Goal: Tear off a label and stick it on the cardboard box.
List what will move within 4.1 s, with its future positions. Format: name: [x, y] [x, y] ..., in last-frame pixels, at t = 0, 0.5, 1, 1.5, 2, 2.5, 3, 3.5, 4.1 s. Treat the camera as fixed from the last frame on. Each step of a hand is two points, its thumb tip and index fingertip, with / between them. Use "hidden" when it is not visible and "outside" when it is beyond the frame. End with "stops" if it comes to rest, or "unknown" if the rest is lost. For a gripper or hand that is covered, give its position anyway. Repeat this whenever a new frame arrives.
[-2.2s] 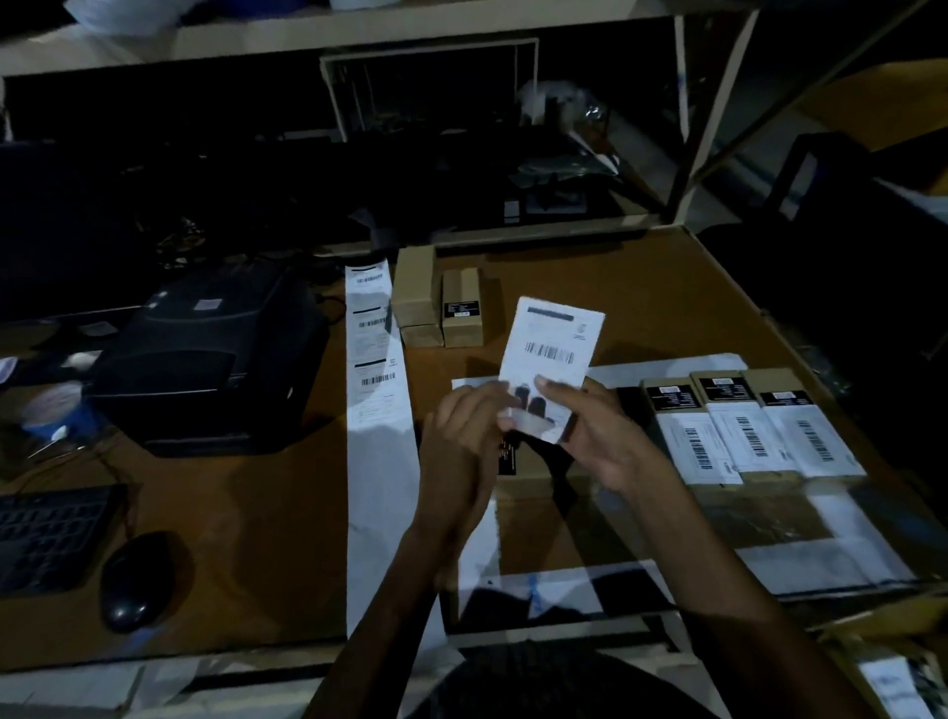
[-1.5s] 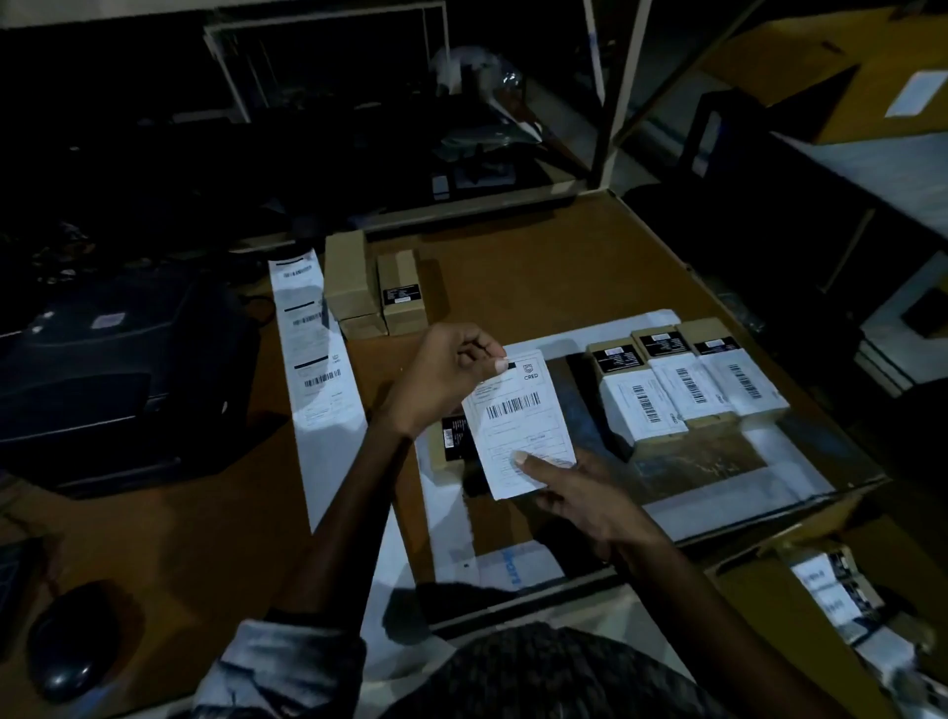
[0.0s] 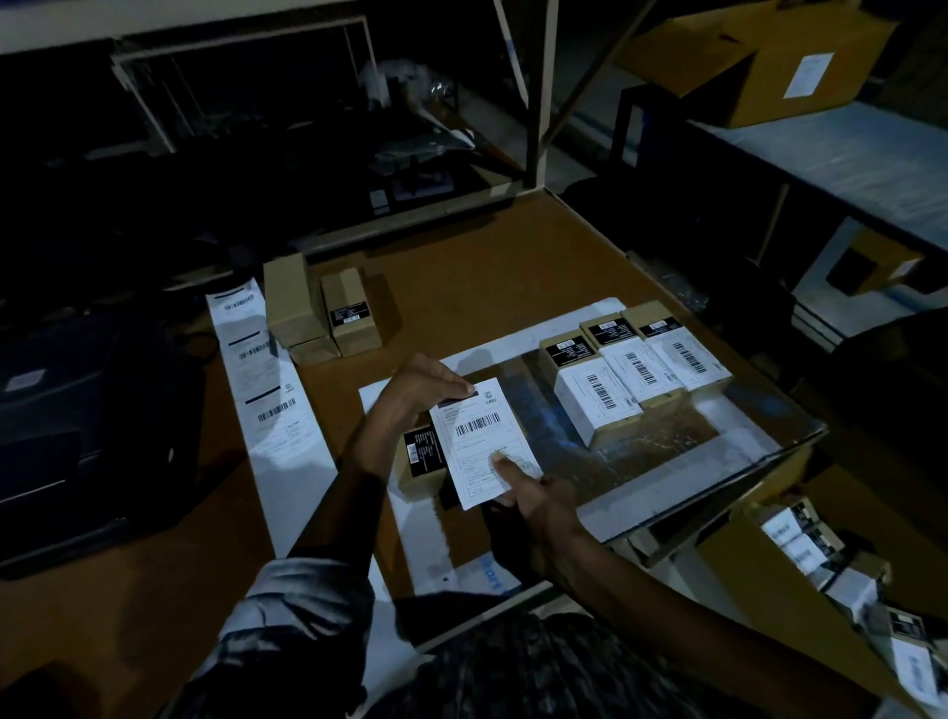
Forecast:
left hand: [472, 390]/[466, 390] [472, 392]/[467, 391] [471, 395]/[467, 392] [471, 397]/[467, 393] [472, 396]/[470, 393] [472, 397]/[470, 395] [473, 401]/[471, 399] [475, 408]/[436, 376] [437, 432]/[412, 416]
right hand: [486, 463]/[485, 472] [488, 465]/[485, 467] [488, 467]/[487, 467] [486, 468]/[485, 469] [491, 471]/[490, 475] [488, 470]/[486, 473] [490, 462]/[492, 471] [491, 464]/[494, 484] [445, 475]/[455, 422]

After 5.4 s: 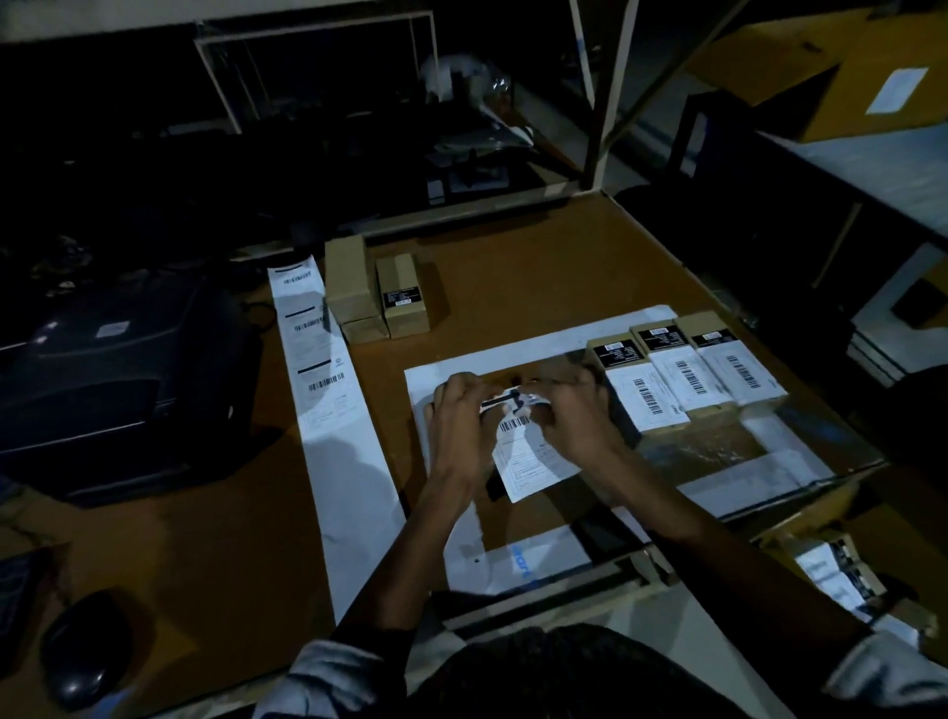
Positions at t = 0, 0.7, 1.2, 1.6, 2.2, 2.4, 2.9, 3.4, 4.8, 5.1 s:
white barcode shipping label: [527, 445] [530, 450] [527, 453] [530, 448] [530, 447] [530, 446] [532, 442] [529, 440] [515, 396] [513, 401]
small cardboard box with black sticker: [511, 421] [510, 433] [505, 435] [504, 435] [503, 436] [510, 434] [520, 430] [520, 430] [506, 400] [506, 405]
left hand: [496, 402]/[497, 388] [504, 406]/[497, 405] [487, 402]/[483, 411] [484, 406]/[482, 411] [482, 402]/[477, 410] [488, 411]/[485, 397] [531, 439]/[498, 392] [536, 447]/[492, 384] [526, 418]/[495, 354] [519, 409]/[474, 378]
right hand: [536, 411]/[519, 388] [515, 405]/[502, 398] [486, 404]/[493, 421] [529, 401]/[523, 406] [541, 405]/[539, 378] [548, 425]/[543, 394] [553, 429]/[550, 405] [549, 453]/[549, 409] [541, 424]/[520, 372] [524, 421]/[519, 370]

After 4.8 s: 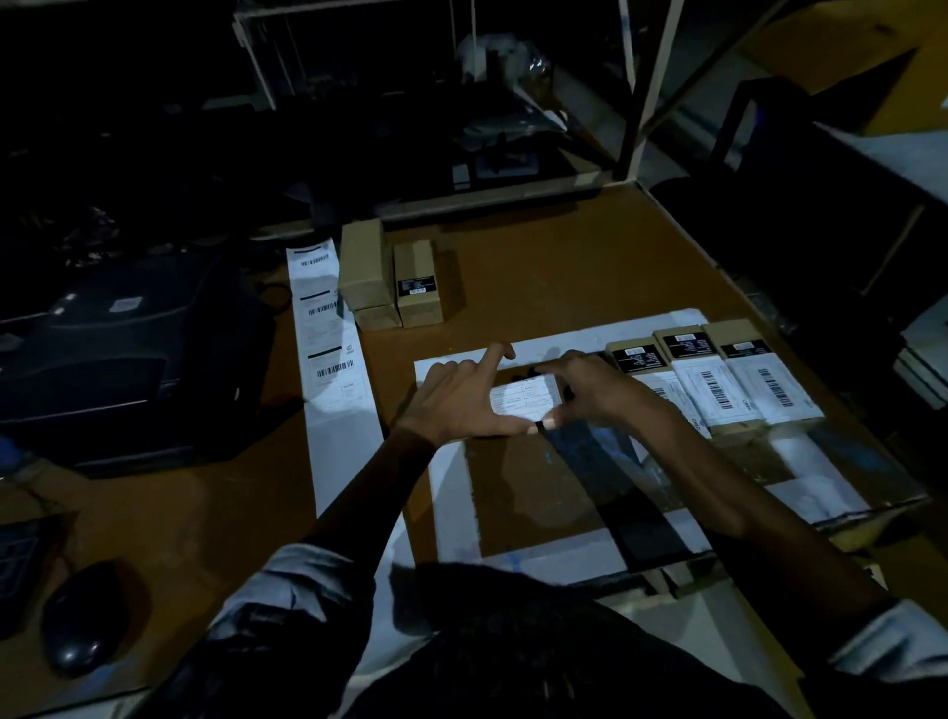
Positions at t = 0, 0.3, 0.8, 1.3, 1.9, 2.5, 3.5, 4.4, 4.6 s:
white barcode shipping label: [524, 397] [522, 402] [514, 394] [503, 382] [500, 380] [506, 374] [496, 382] [528, 456] [536, 461]
small cardboard box with black sticker: [514, 402] [512, 407] [502, 400] [493, 393] [492, 390] [498, 385] [490, 389] [521, 457] [529, 460]
left hand: [533, 423]/[507, 352] [527, 412]/[484, 375] [507, 416]/[485, 381] [499, 409]/[477, 376] [496, 405]/[476, 378] [500, 403]/[475, 370] [500, 404]/[479, 377] [506, 488]/[493, 406] [512, 485]/[501, 408]
right hand: [550, 429]/[533, 372] [532, 426]/[531, 370] [531, 389]/[546, 347] [522, 398]/[541, 354] [481, 425]/[484, 377] [544, 394]/[560, 356] [491, 392]/[495, 348] [546, 498]/[547, 429] [553, 503]/[565, 433]

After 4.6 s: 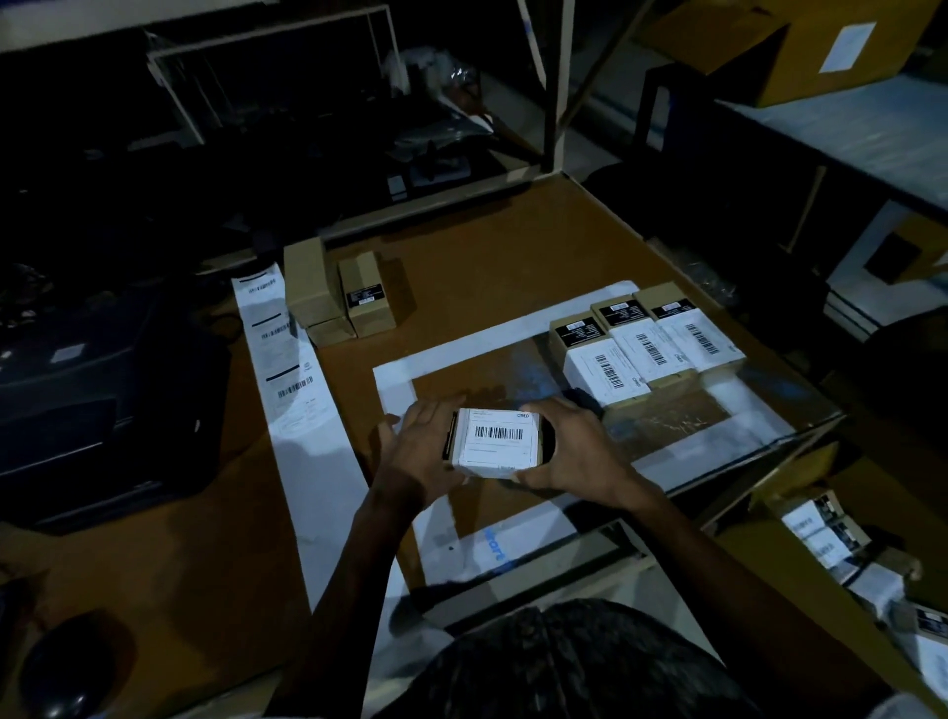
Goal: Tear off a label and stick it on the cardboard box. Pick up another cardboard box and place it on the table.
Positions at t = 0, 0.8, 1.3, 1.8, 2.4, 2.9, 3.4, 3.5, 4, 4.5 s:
white barcode shipping label: [498, 440] [713, 310] stops
small cardboard box with black sticker: [492, 442] [698, 298] [696, 306] [683, 302] stops
small cardboard box with black sticker: [366, 293] [366, 293] [366, 293] [366, 293] [366, 293] [365, 288] [369, 289] [373, 292] [435, 357] [469, 426]
left hand: [478, 467]/[458, 396] [616, 391]/[603, 360] [599, 414]/[592, 386] [479, 408]/[471, 399] [382, 364]/[378, 367] unknown
right hand: [516, 475]/[519, 409] [696, 343]/[726, 335] [692, 355]/[753, 331] [498, 410]/[494, 379] [414, 374]/[414, 362] [368, 264]/[378, 252] [364, 260]/[371, 251] [376, 261]/[382, 250] [455, 325]/[480, 318] [506, 415]/[524, 404]

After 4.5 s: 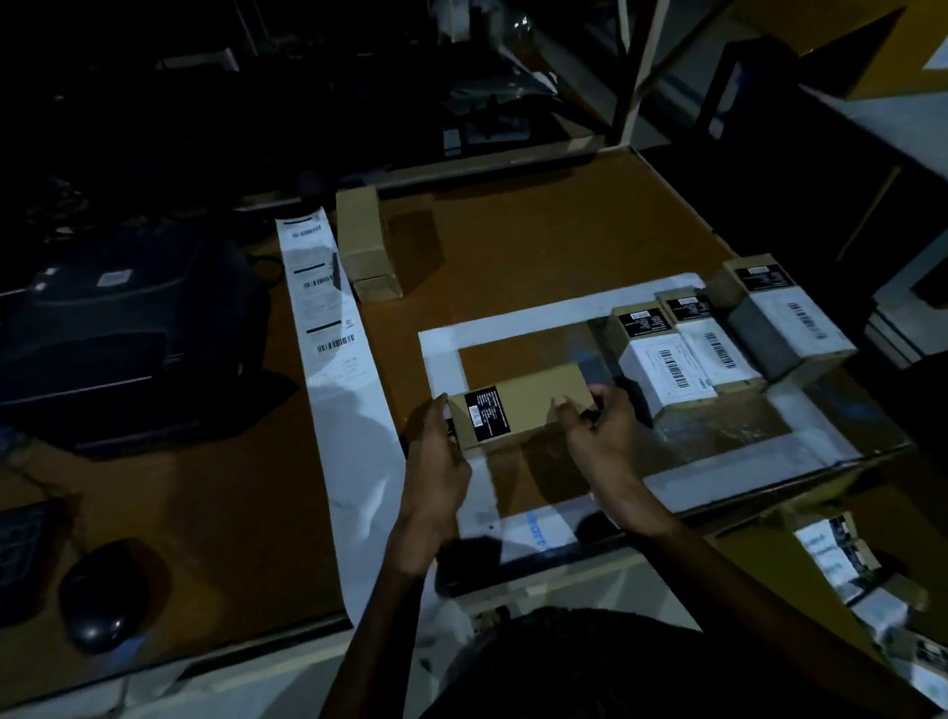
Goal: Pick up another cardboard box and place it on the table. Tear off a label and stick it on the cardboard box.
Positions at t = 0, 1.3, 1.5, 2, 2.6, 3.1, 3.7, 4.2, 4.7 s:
long white label backing strip: [350, 409] [365, 422] [358, 430] [356, 415] [345, 413] [353, 406] [363, 403] [358, 399] [364, 379]
white barcode shipping label: [339, 359] [339, 359] [339, 359] [337, 377] [324, 365] [328, 355] [353, 355] [329, 356] [273, 343]
left hand: [459, 408]/[445, 387] [358, 465]/[351, 435] [346, 467]/[346, 443] [342, 414]/[334, 396] [330, 415]/[317, 405] [329, 405]/[317, 409] [332, 409]/[330, 408] [289, 410]/[285, 399] [162, 317]/[171, 331]
right hand: [562, 400]/[581, 391] [352, 395]/[380, 370] [347, 418]/[346, 403] [347, 432]/[345, 410] [339, 422]/[335, 398] [346, 423]/[333, 398] [349, 426]/[339, 395] [376, 412]/[344, 389] [375, 393]/[340, 361]

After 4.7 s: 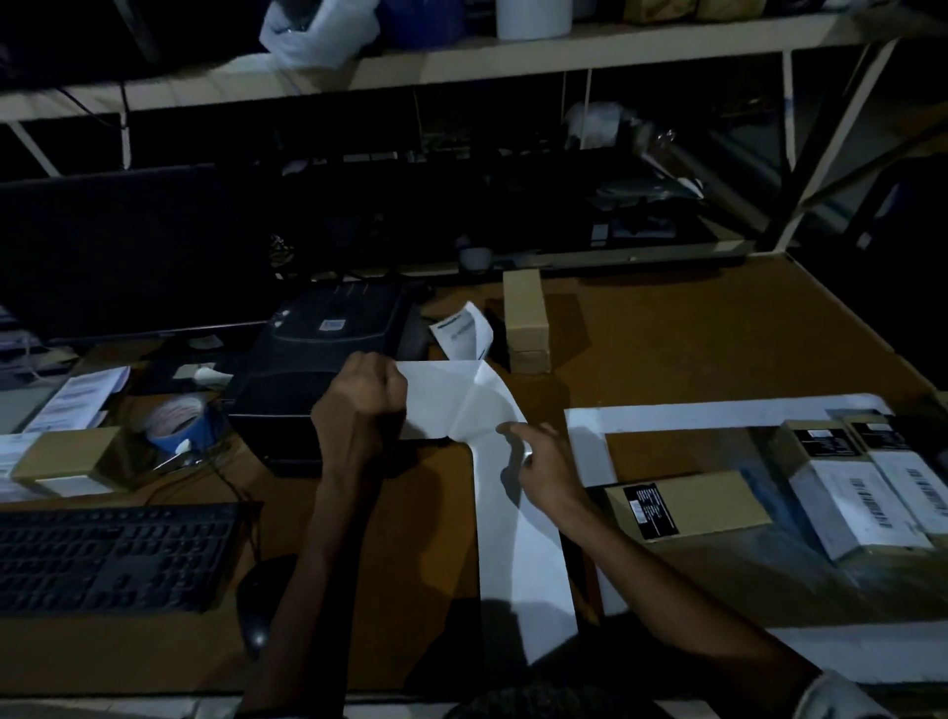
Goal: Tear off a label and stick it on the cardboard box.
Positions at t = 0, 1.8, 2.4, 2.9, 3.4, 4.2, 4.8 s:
long white label backing strip: [499, 445] hidden hidden [506, 501] [459, 427] [436, 428] [460, 384]
white barcode shipping label: [437, 399] [539, 416] [549, 405] [548, 443] [576, 271] [495, 276] [516, 216]
right hand: [525, 463]/[498, 427] [546, 430]/[540, 434] [555, 420]/[550, 419] [547, 461]/[540, 455] [508, 374]/[549, 299] [482, 389]/[500, 285] [523, 363]/[525, 231]

